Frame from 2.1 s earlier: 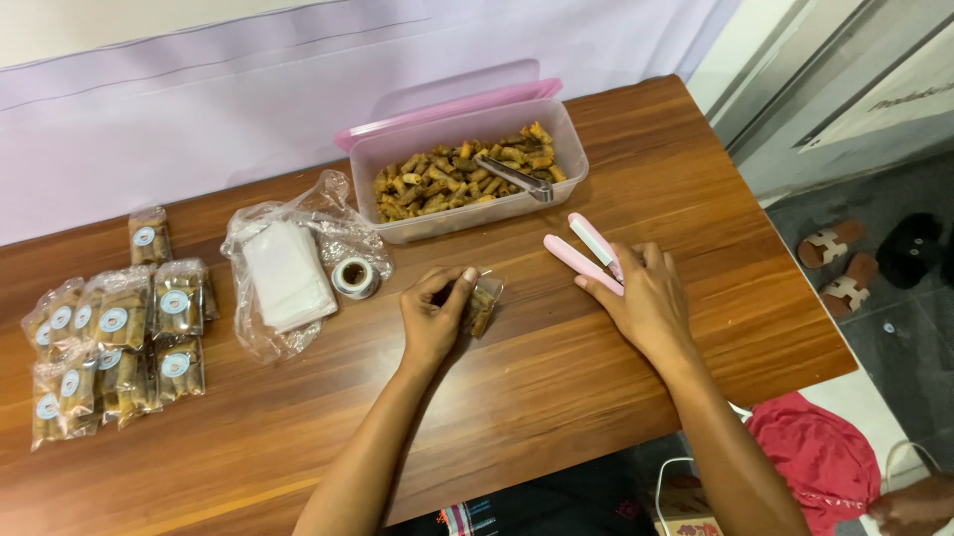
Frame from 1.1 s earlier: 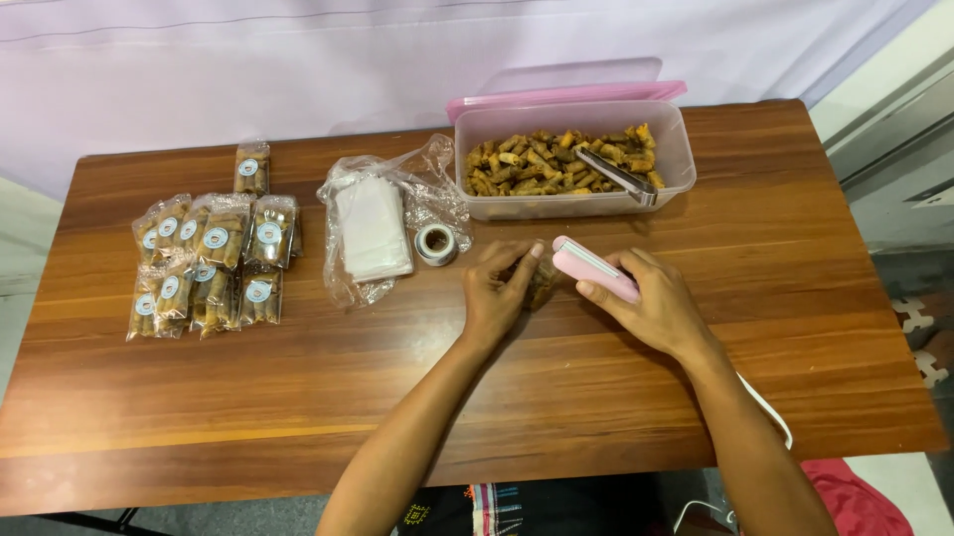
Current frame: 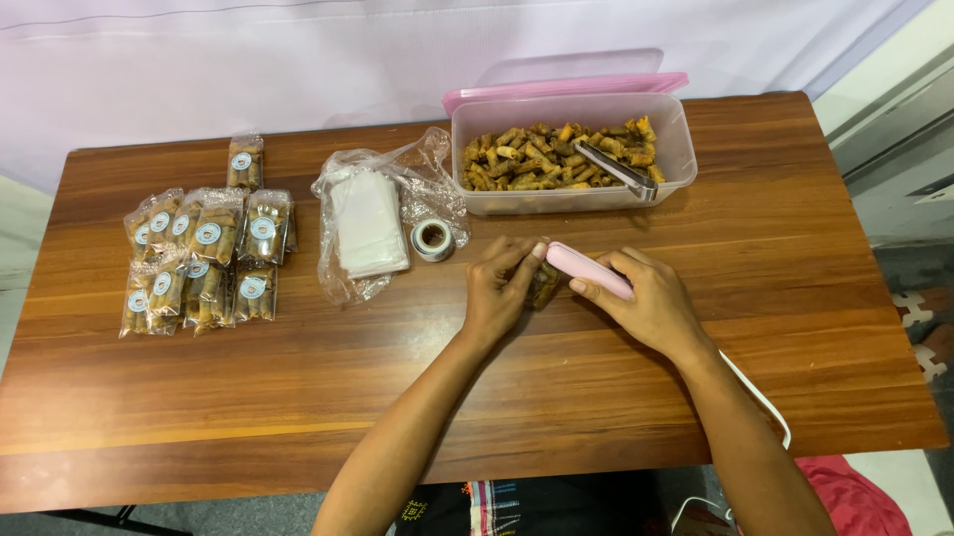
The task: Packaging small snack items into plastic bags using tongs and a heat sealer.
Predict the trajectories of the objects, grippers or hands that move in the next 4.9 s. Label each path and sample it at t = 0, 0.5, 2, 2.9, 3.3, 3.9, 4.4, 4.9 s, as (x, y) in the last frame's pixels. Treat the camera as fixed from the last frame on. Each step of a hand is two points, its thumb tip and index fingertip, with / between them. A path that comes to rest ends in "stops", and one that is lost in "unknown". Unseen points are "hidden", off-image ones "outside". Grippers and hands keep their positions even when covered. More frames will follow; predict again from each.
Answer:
pink heat sealer: (602, 277) (605, 276) (610, 264) (625, 266) (625, 266) (625, 266) (608, 264) (609, 257)
small clear bag of snacks: (543, 283) (544, 280) (529, 268) (516, 265) (541, 260) (533, 255) (525, 247) (523, 243)
left hand: (545, 248)/(550, 239) (539, 248)/(540, 240) (519, 236)/(520, 229) (525, 241)/(525, 234) (559, 265)/(566, 255) (562, 260)/(548, 238) (540, 242)/(526, 226) (530, 237)/(516, 224)
right hand: (576, 287)/(593, 274) (579, 283)/(594, 274) (586, 276)/(609, 234) (539, 282)/(545, 248) (559, 265)/(558, 242) (566, 255)/(570, 241) (583, 286)/(620, 242) (593, 282)/(608, 246)

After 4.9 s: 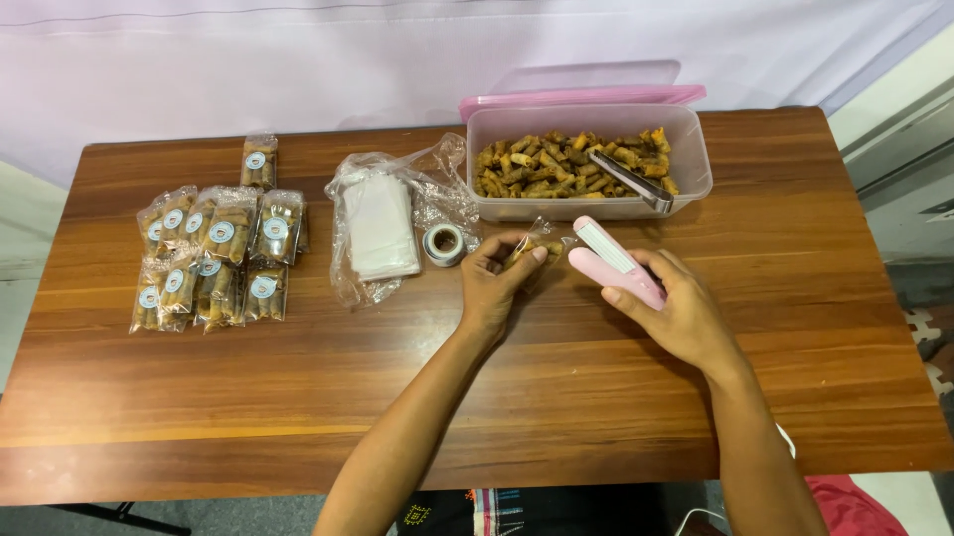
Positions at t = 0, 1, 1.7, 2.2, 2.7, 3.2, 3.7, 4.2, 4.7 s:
small clear bag of snacks: (537, 253) (546, 271) stops
left hand: (544, 247)/(530, 233) (568, 270)/(553, 250) (567, 271)/(554, 251) (567, 270)/(554, 251) (566, 260)/(553, 243) (578, 273)/(562, 252) (581, 278)/(566, 257) (580, 278)/(565, 257) (559, 257)/(546, 227)
right hand: (606, 294)/(622, 258) (595, 295)/(612, 274) (595, 295)/(613, 275) (594, 297)/(612, 277) (616, 276)/(625, 252) (589, 295)/(607, 267) (589, 292)/(604, 272) (589, 290)/(604, 273) (609, 279)/(635, 248)

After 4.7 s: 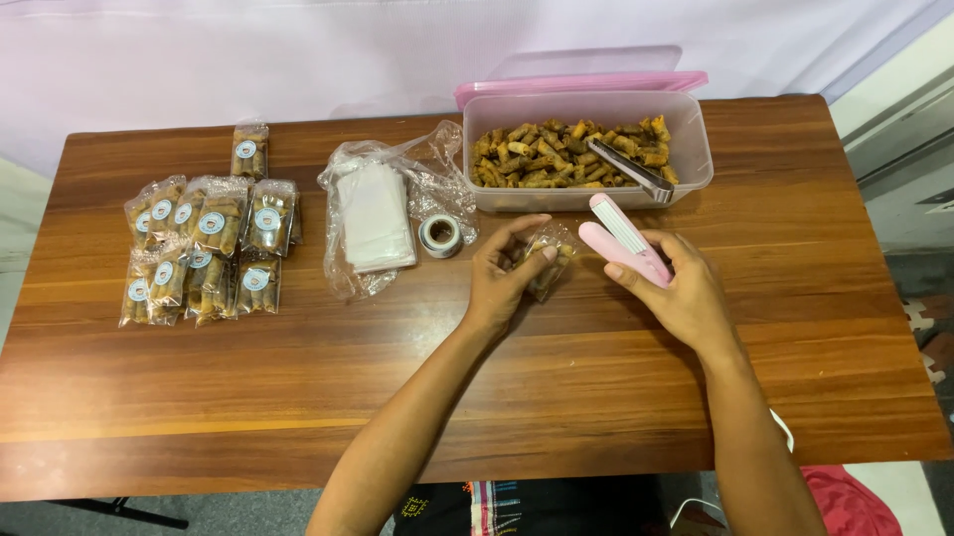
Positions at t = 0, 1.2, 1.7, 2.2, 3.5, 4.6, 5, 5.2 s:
pink heat sealer: (634, 250) (668, 268) (672, 266) (673, 285) stops
small clear bag of snacks: (547, 261) (561, 268) (558, 264) (545, 280) (495, 301) stops
roll of sticker labels: (440, 235) (440, 235) (440, 235) (440, 235) (446, 232) (472, 250) (459, 255) (460, 250)
left hand: (558, 247)/(545, 216) (566, 258)/(543, 243) (562, 253)/(538, 241) (553, 259)/(544, 250) (455, 262)/(449, 250) (450, 243)/(456, 244) (456, 244)/(447, 246) (462, 247)/(445, 246)
right hand: (608, 269)/(635, 237) (638, 279)/(685, 252) (641, 269)/(692, 246) (554, 283)/(564, 269) (514, 288)/(514, 275) (488, 250)/(494, 226) (479, 269)/(479, 240) (480, 266)/(480, 243)

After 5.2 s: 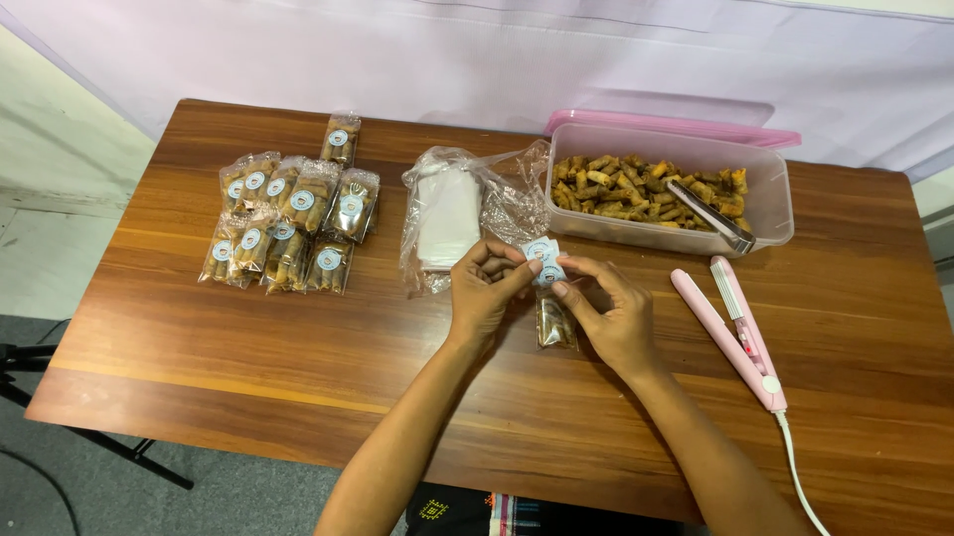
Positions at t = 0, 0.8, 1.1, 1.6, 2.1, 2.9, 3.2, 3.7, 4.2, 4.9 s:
roll of sticker labels: (537, 265) (539, 268) (538, 264) (508, 242) (509, 248) stops
round light blue sticker: (550, 274) (554, 277) (562, 278) (553, 248) (555, 249) (558, 312) stops
left hand: (541, 262)/(522, 258) (546, 267)/(527, 264) (547, 263)/(527, 259) (522, 256)/(523, 253) (523, 264)/(526, 262) (540, 304)/(538, 312) (543, 310)/(539, 312) (542, 320)/(537, 311) (538, 309)/(538, 307) (539, 307)/(536, 307)
right hand: (555, 283)/(561, 261) (563, 281)/(562, 276) (562, 277)/(559, 279) (566, 254)/(567, 247) (563, 252)/(565, 245) (562, 309)/(567, 302) (562, 309)/(566, 300) (563, 311)/(567, 291) (568, 306)/(578, 289) (572, 308)/(578, 284)

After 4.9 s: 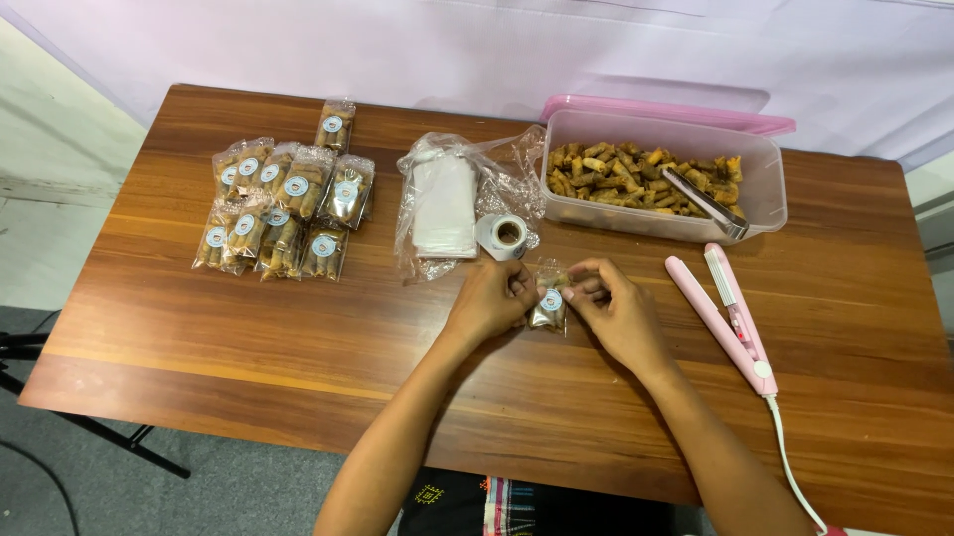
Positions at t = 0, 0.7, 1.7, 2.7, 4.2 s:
small clear bag of snacks: (549, 301) (566, 290) (575, 295) (568, 277) (368, 329)
round light blue sticker: (550, 299) (566, 295) (575, 297) (565, 281) (368, 331)
left hand: (534, 293)/(531, 293) (563, 297)/(558, 272) (573, 305)/(567, 271) (566, 301)/(560, 266) (348, 347)/(337, 338)
right hand: (567, 294)/(573, 270) (571, 283)/(586, 248) (580, 272)/(586, 263) (580, 277)/(583, 258) (391, 322)/(383, 303)

